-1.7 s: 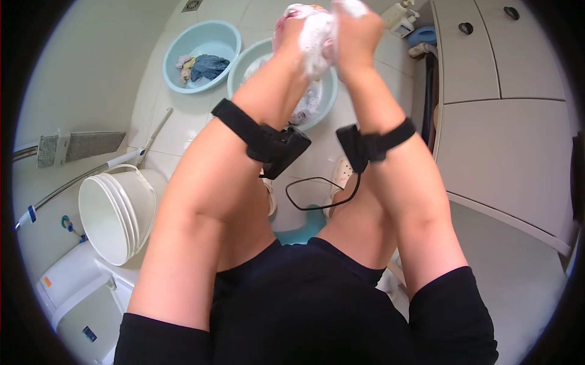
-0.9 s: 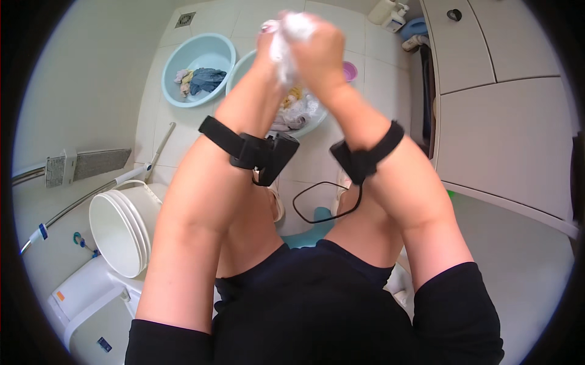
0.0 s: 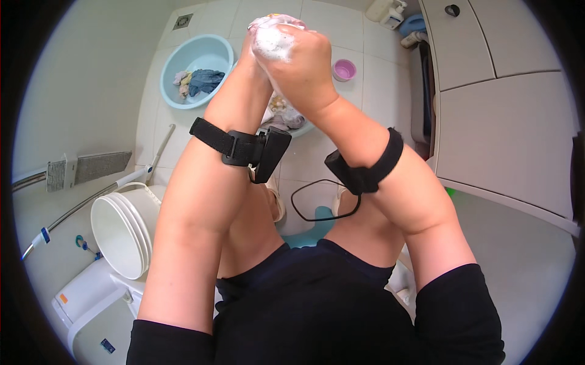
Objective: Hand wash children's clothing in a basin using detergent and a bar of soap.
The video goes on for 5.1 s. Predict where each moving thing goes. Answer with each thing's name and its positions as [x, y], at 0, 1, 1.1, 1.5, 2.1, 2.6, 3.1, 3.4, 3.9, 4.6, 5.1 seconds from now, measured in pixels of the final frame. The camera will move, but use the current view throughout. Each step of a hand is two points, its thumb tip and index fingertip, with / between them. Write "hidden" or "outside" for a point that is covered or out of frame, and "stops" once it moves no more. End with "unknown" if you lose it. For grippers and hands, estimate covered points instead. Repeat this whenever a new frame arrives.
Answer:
pink cartoon-print underwear: [277, 26] [282, 24] [293, 44] [308, 39] [303, 41] [278, 38] [302, 43] [301, 45] [288, 33] [272, 30] [287, 29]
left hand: [284, 19]/[293, 19] [294, 21]/[300, 22] [297, 22]/[301, 22] [307, 20]/[312, 21] [294, 16]/[302, 18] [292, 23]/[293, 26] [297, 27]/[305, 29] [301, 25]/[306, 30] [291, 32]/[295, 28] [284, 20]/[280, 16] [282, 22]/[296, 21]
right hand: [268, 40]/[274, 34] [282, 28]/[283, 26] [292, 24]/[293, 22] [309, 14]/[311, 18] [301, 12]/[308, 20] [283, 22]/[291, 27] [308, 17]/[311, 21] [303, 23]/[307, 27] [283, 31]/[292, 39] [281, 41]/[285, 30] [268, 39]/[277, 30]

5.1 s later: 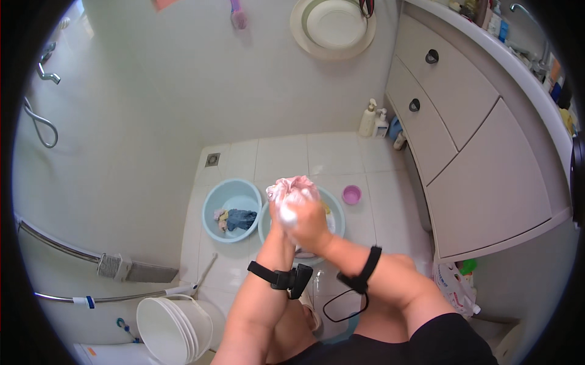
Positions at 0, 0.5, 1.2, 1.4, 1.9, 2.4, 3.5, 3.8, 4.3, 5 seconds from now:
pink cartoon-print underwear: [293, 190] [306, 195] [300, 195] [289, 194] [304, 186] [311, 185] [306, 204] [309, 203] [304, 198] [306, 183]
left hand: [290, 181]/[299, 178] [291, 180]/[305, 180] [289, 178]/[302, 183] [281, 172]/[297, 179] [270, 168]/[293, 160] [274, 170]/[287, 165] [298, 173]/[307, 181] [297, 173]/[306, 177] [271, 174]/[293, 167] [267, 182]/[259, 174]
right hand: [282, 204]/[287, 196] [305, 178]/[308, 176] [304, 182]/[309, 179] [303, 190]/[306, 185] [308, 175]/[306, 177] [341, 155]/[332, 155] [296, 182]/[301, 181] [299, 180]/[303, 180] [322, 167]/[315, 170] [337, 164]/[334, 148]

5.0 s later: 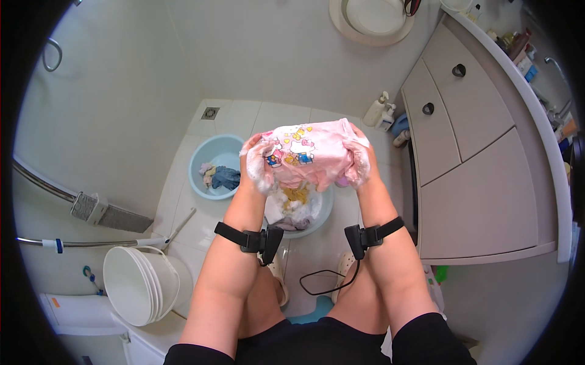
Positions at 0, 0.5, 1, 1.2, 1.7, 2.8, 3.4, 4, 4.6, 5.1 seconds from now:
pink cartoon-print underwear: [309, 152] [316, 154] [304, 135] [307, 147] [307, 186] [296, 187] [292, 181] [298, 184] [297, 189] [289, 190]
mustard yellow garment: [295, 195] [295, 195] [295, 195] [295, 195] [295, 195] [274, 179] stops
left hand: [271, 142]/[263, 133] [284, 135]/[296, 137] [312, 126]/[317, 131] [303, 123]/[303, 128] [295, 196]/[295, 197] [272, 217]/[275, 208] [293, 180]/[300, 189] [294, 181]/[300, 184] [288, 180]/[284, 191] [293, 179]/[294, 181]
right hand: [345, 142]/[344, 125] [325, 147]/[320, 132] [306, 148]/[307, 130] [315, 141]/[315, 125] [311, 182]/[311, 173] [307, 191]/[308, 177] [296, 192]/[300, 186] [291, 186]/[300, 180] [307, 199]/[305, 192] [284, 194]/[285, 185]

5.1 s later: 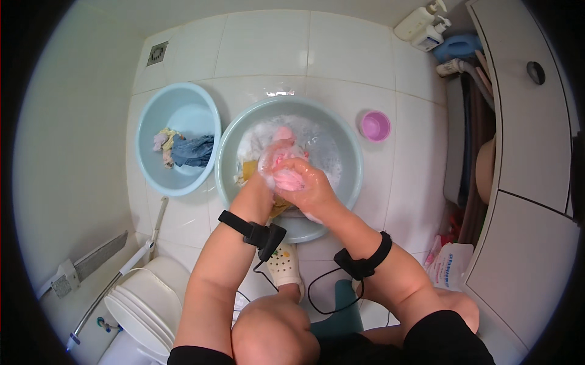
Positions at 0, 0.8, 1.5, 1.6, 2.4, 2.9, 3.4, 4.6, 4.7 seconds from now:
pink cartoon-print underwear: [287, 167] [293, 150] [284, 178] [292, 172] [307, 138] [289, 164] [298, 157] [292, 133] [287, 134]
left hand: [291, 139]/[294, 138] [280, 144]/[280, 146] [288, 156]/[293, 155] [295, 146]/[304, 148] [282, 140]/[284, 149] [282, 133]/[295, 139] [282, 138]/[296, 142] [303, 150]/[317, 156] [295, 144]/[309, 149]
right hand: [278, 189]/[278, 171] [310, 156]/[312, 149] [271, 196]/[272, 178] [274, 185]/[279, 171] [318, 156]/[317, 144] [278, 185]/[276, 170] [302, 128]/[308, 133] [307, 148]/[309, 133] [304, 153]/[305, 134]

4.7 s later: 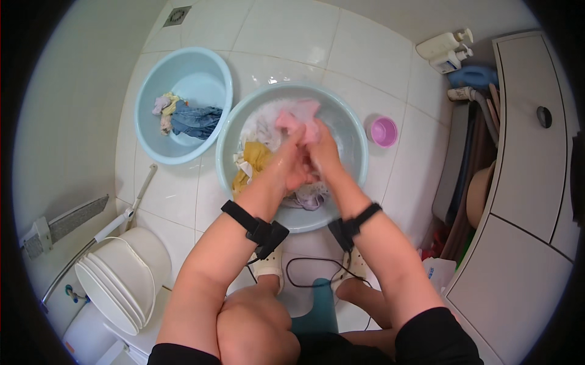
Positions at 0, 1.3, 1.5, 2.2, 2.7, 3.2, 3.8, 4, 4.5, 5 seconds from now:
pink cartoon-print underwear: [300, 120] [310, 145] [297, 148] [306, 150] [303, 140] [303, 150] [313, 145] [315, 154] [341, 170] [333, 163]
left hand: [308, 132]/[320, 140] [304, 125]/[309, 138] [295, 120]/[302, 131] [291, 129]/[298, 133] [302, 128]/[306, 136] [294, 122]/[303, 136] [309, 136]/[300, 144] [316, 140]/[320, 148] [334, 162]/[352, 161] [344, 188]/[338, 184]
right hand: [313, 143]/[316, 125] [321, 150]/[321, 137] [293, 160]/[294, 137] [315, 126]/[323, 127] [306, 147]/[309, 130] [294, 141]/[296, 145] [327, 150]/[334, 141] [318, 169]/[318, 151] [379, 148]/[345, 125] [322, 142]/[329, 137]

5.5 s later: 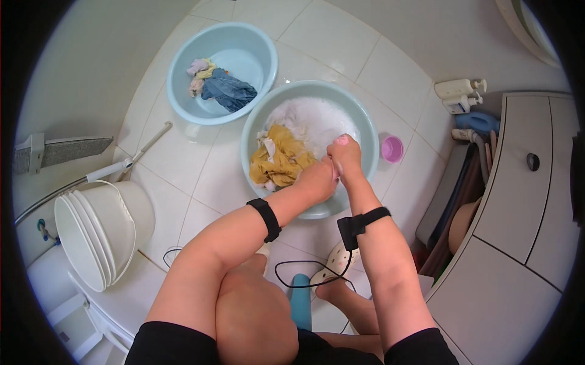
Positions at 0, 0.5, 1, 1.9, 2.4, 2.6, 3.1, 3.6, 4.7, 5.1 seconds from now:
pink cartoon-print underwear: [337, 159] [350, 172] [337, 160] [241, 64] stops
mustard yellow garment: [281, 158] [281, 158] [281, 158] [281, 158] [284, 148] [279, 144] [269, 129] [301, 117] [308, 116] [292, 115]
pale lavender garment: [316, 188] [316, 188] [316, 188] [316, 188] [319, 184] [331, 179] [350, 170] [340, 180] [356, 184] [334, 176]
cream white garment: hidden hidden hidden hidden [307, 139] [307, 154] [316, 153] [324, 153] stops
left hand: [338, 174]/[330, 169] [358, 163]/[360, 170] [333, 178]/[329, 167] [279, 101]/[270, 89] [288, 164]/[301, 149] [270, 147]/[279, 129] [261, 128]/[258, 105] [288, 109]/[290, 87] [311, 119]/[313, 111] [296, 181]/[299, 162]
right hand: [331, 148]/[334, 146] [368, 140]/[366, 134] [331, 135]/[336, 144] [333, 173]/[342, 157] [324, 176]/[324, 170] [339, 176]/[336, 166] [362, 169]/[358, 157] [354, 166]/[358, 152] [335, 167]/[329, 162] [323, 182]/[322, 168]

